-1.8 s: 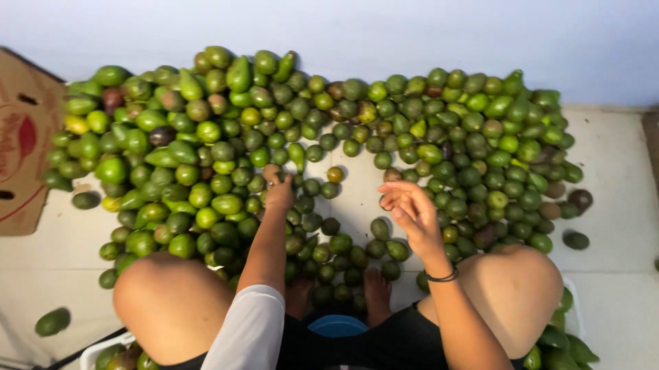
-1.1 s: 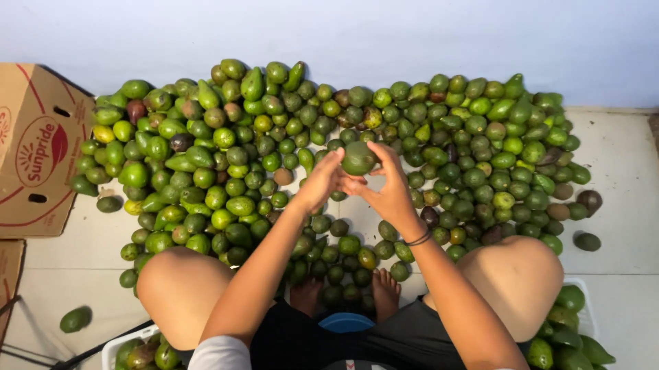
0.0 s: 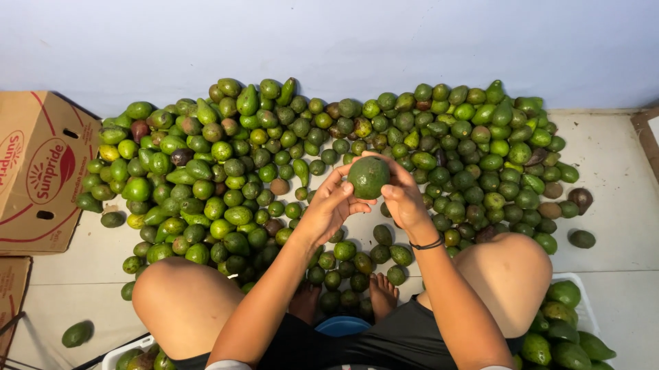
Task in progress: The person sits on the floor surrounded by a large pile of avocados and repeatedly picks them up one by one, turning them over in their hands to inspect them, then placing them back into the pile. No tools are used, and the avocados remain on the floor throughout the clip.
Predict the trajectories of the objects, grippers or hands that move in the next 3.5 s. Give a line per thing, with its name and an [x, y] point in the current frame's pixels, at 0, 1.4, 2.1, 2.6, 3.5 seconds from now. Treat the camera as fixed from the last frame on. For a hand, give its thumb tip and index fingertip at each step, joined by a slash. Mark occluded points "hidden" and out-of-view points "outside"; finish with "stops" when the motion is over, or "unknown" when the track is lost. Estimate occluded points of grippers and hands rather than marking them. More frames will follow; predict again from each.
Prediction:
round dark green avocado: [369, 177] [354, 180] [364, 175] [357, 165] [356, 146]
left hand: [352, 185]/[359, 166] [360, 196]/[351, 165] [374, 199]/[356, 153] [361, 180]/[348, 150] [366, 167]/[345, 126]
right hand: [381, 186]/[367, 152] [352, 198]/[369, 157] [383, 168]/[364, 168] [352, 183]/[374, 150] [350, 169]/[372, 127]

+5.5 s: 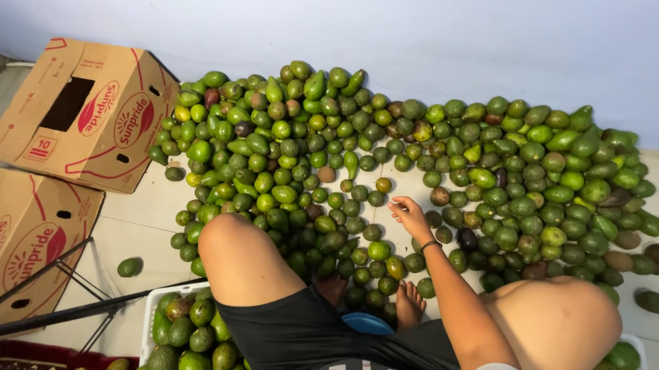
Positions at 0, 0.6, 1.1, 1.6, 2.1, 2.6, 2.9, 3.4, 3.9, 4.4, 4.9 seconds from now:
oval bright green avocado: [284, 193] [303, 178] [314, 170] [435, 151] [442, 146] [432, 139] [426, 143] [422, 140] [423, 148] [420, 149] [418, 146]
left hand: [148, 351]/[126, 346] [300, 186]/[298, 175] [322, 170]/[306, 170] [430, 174]/[419, 142] [425, 146]/[436, 127] [434, 164]/[425, 121] [421, 160]/[425, 119] [426, 159]/[416, 122] [404, 131]/[416, 141] [414, 138]/[415, 130] [417, 151]/[406, 128]
right hand: [388, 204]/[393, 199] [397, 207]/[402, 202] [405, 202]/[409, 198] [424, 159]/[446, 135] [436, 173]/[462, 121] [419, 156]/[448, 120] [420, 165]/[440, 126] [411, 164]/[439, 125] [407, 164]/[450, 137] [409, 160]/[437, 127] [405, 159]/[435, 129]

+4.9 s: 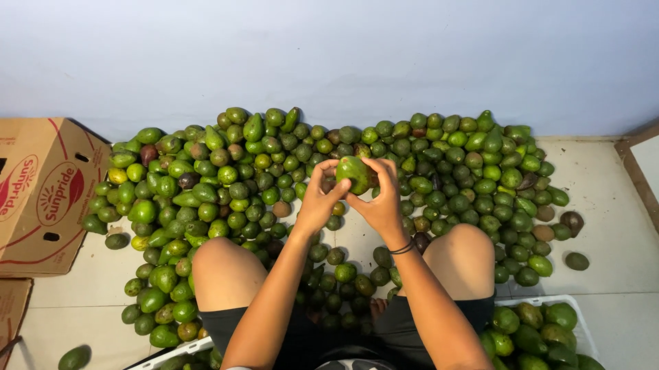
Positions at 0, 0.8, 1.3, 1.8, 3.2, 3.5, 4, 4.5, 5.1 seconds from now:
oval bright green avocado: [353, 175] [347, 177] [347, 176] [510, 256] [532, 340] hidden hidden hidden hidden
small dull green avocado: [336, 256] [336, 256] [336, 256] [336, 256] [337, 254] [336, 253] [337, 241] [358, 168] [347, 176]
left hand: [353, 181]/[340, 160] [347, 181]/[336, 169] [340, 185]/[338, 162] [361, 203]/[362, 192] [341, 264]/[337, 247] [339, 262]/[338, 246] [347, 246]/[340, 235] [359, 180]/[348, 157] [334, 172]/[345, 167]
right hand: [344, 189]/[364, 159] [344, 195]/[350, 163] [339, 199]/[356, 163] [495, 260]/[527, 239] [510, 339]/[519, 339] [515, 337]/[530, 331] [515, 251]/[542, 235] [351, 193]/[367, 158] [340, 192]/[359, 160]

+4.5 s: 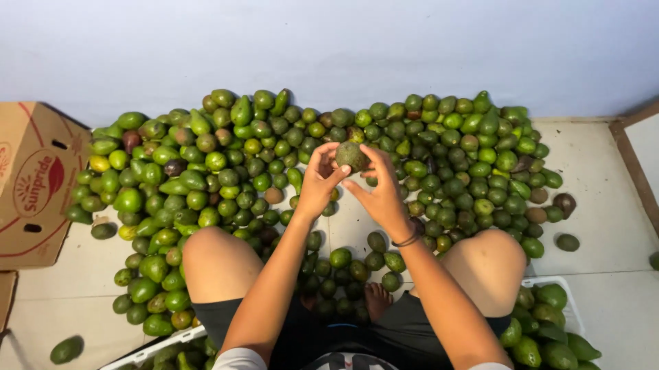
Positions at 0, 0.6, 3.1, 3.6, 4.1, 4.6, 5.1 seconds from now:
small dull green avocado: [351, 157] [340, 166] hidden hidden hidden hidden hidden
glossy green avocado with dark marks: [341, 257] [341, 257] [335, 249] [334, 161] [329, 163] [351, 162] [330, 169]
left hand: [353, 169]/[340, 144] [326, 160]/[338, 155] [203, 317]/[192, 315] [308, 163]/[331, 165] [346, 175]/[320, 141] [331, 175]/[323, 155] [345, 181]/[313, 150]
right hand: [344, 182]/[360, 146] [333, 182]/[353, 148] [330, 260]/[331, 242] [326, 179]/[348, 144] [336, 183]/[358, 139] [375, 160]/[363, 145] [357, 172]/[356, 151]

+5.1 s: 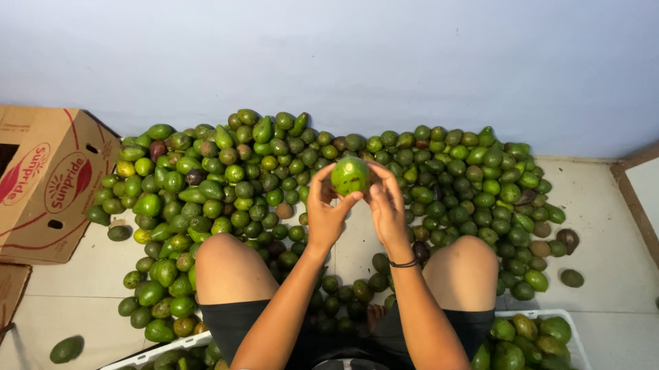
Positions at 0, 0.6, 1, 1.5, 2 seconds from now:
left hand: [360, 192]/[332, 163] [351, 188]/[342, 150] [363, 187]/[339, 155] [354, 187]/[351, 153] [340, 167]/[345, 182]
right hand: [371, 186]/[371, 167] [354, 195]/[370, 158] [349, 187]/[368, 156] [363, 183]/[369, 161] [350, 197]/[361, 162]

